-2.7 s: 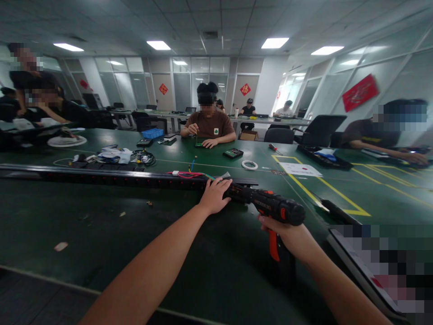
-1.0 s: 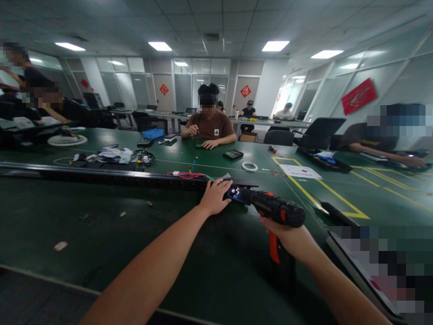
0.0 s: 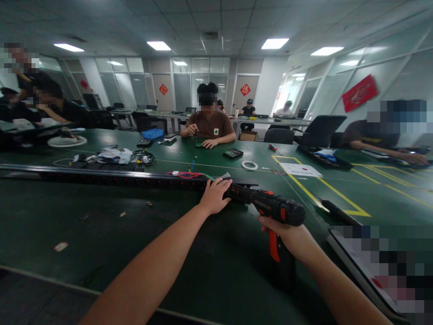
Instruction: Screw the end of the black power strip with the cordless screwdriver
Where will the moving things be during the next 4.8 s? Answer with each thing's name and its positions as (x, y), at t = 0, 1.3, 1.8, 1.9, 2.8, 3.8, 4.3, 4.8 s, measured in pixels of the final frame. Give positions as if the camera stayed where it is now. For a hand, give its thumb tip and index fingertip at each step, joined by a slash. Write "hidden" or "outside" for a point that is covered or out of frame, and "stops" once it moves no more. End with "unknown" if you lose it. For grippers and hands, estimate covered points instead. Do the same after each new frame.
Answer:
right hand: (259, 217)/(262, 223) (260, 216)/(257, 205) (260, 217)/(257, 207) (260, 217)/(257, 208) (259, 218)/(259, 220) unknown

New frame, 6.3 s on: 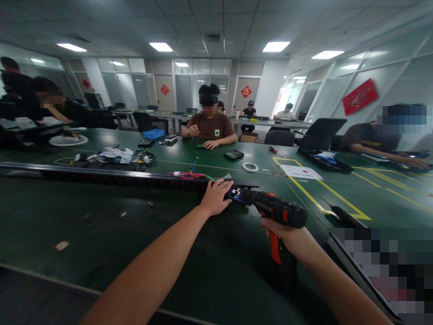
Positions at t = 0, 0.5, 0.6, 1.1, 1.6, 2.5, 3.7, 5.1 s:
right hand: (260, 220)/(265, 228) (260, 220)/(260, 223) (260, 220)/(259, 221) (260, 220)/(260, 222) (260, 220)/(264, 226) (260, 220)/(266, 230) (261, 221)/(266, 229) (261, 220)/(262, 224)

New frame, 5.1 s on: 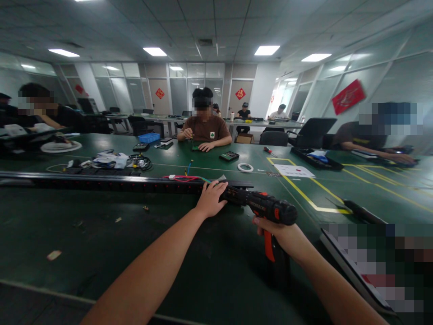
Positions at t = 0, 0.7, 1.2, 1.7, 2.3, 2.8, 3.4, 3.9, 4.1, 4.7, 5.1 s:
right hand: (254, 219)/(256, 223) (253, 219)/(258, 226) (254, 220)/(260, 228) (254, 220)/(261, 228) (254, 220)/(262, 230) (254, 220)/(261, 230) (255, 221)/(262, 230) (254, 221)/(257, 226) (254, 220)/(255, 222) (255, 220)/(253, 222) (254, 220)/(256, 225)

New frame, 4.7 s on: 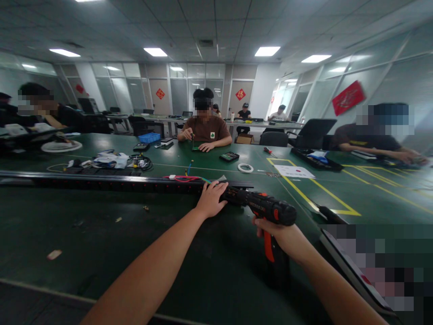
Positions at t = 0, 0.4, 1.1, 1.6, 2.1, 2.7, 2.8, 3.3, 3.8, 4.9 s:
right hand: (255, 220)/(253, 222) (254, 220)/(256, 226) (255, 220)/(259, 229) (254, 221)/(258, 228) (254, 219)/(254, 222) (254, 221)/(255, 222) (254, 221)/(256, 223) (254, 221)/(256, 224) (254, 221)/(259, 227) (255, 219)/(254, 222)

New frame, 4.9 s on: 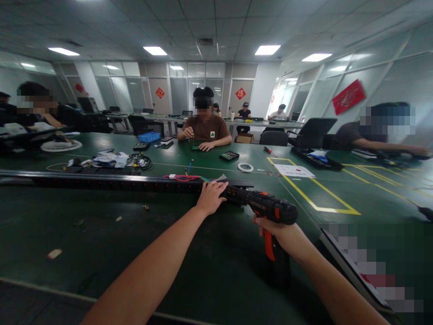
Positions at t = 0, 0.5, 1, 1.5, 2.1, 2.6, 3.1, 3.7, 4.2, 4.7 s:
right hand: (255, 218)/(255, 221) (255, 219)/(254, 220) (254, 219)/(254, 221) (255, 220)/(255, 222) (254, 220)/(259, 227) (254, 220)/(260, 229) (254, 220)/(253, 222) (254, 220)/(254, 223) stops

